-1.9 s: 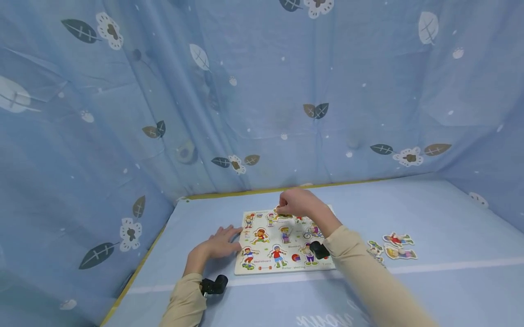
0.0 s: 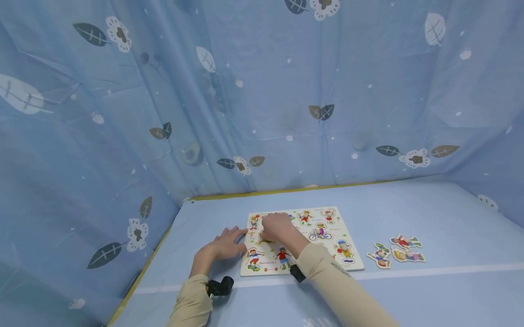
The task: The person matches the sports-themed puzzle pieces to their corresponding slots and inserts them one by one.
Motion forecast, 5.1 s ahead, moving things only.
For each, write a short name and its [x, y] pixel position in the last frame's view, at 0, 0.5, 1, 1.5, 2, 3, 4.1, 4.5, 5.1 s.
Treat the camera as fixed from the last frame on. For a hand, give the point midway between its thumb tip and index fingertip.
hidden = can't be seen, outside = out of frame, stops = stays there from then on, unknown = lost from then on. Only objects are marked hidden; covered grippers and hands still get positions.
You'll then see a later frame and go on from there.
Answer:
skateboarding child puzzle piece: [380, 255] [380, 255] [380, 255] [380, 255] [380, 255] [383, 260] [349, 252] [321, 247] [290, 245]
right hand: [264, 234] [268, 235] [292, 235] [318, 238] [355, 241] [379, 260] [344, 251] [318, 246] [285, 243]

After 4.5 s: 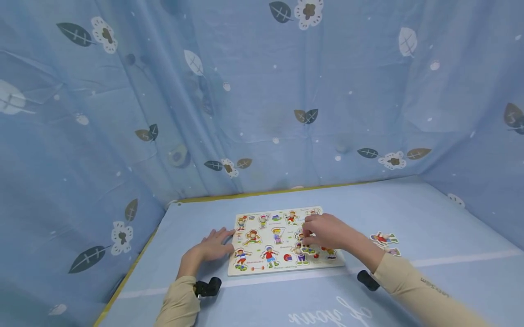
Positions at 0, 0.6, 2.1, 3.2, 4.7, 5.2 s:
skateboarding child puzzle piece: [305, 245] [276, 244] [241, 259] stops
red-shirted skater puzzle piece: [383, 239] [383, 239] [383, 239] hidden [382, 237] [366, 229]
right hand: [303, 244] [271, 242] [238, 260] [316, 224] [382, 238] [367, 233]

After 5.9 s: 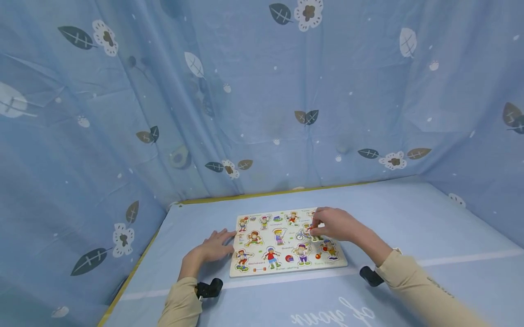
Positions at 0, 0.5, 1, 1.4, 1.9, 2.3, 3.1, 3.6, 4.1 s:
red-shirted skater puzzle piece: [314, 231] [286, 242] [272, 257] stops
blonde girl in purple puzzle piece: [387, 252] [387, 252] [387, 252] [387, 252] [387, 252] [387, 252] [386, 250] [373, 237] [335, 225]
right hand: [311, 235] [280, 244] [268, 259] [268, 260] [295, 251] [342, 243] [386, 255] [373, 243] [334, 231]

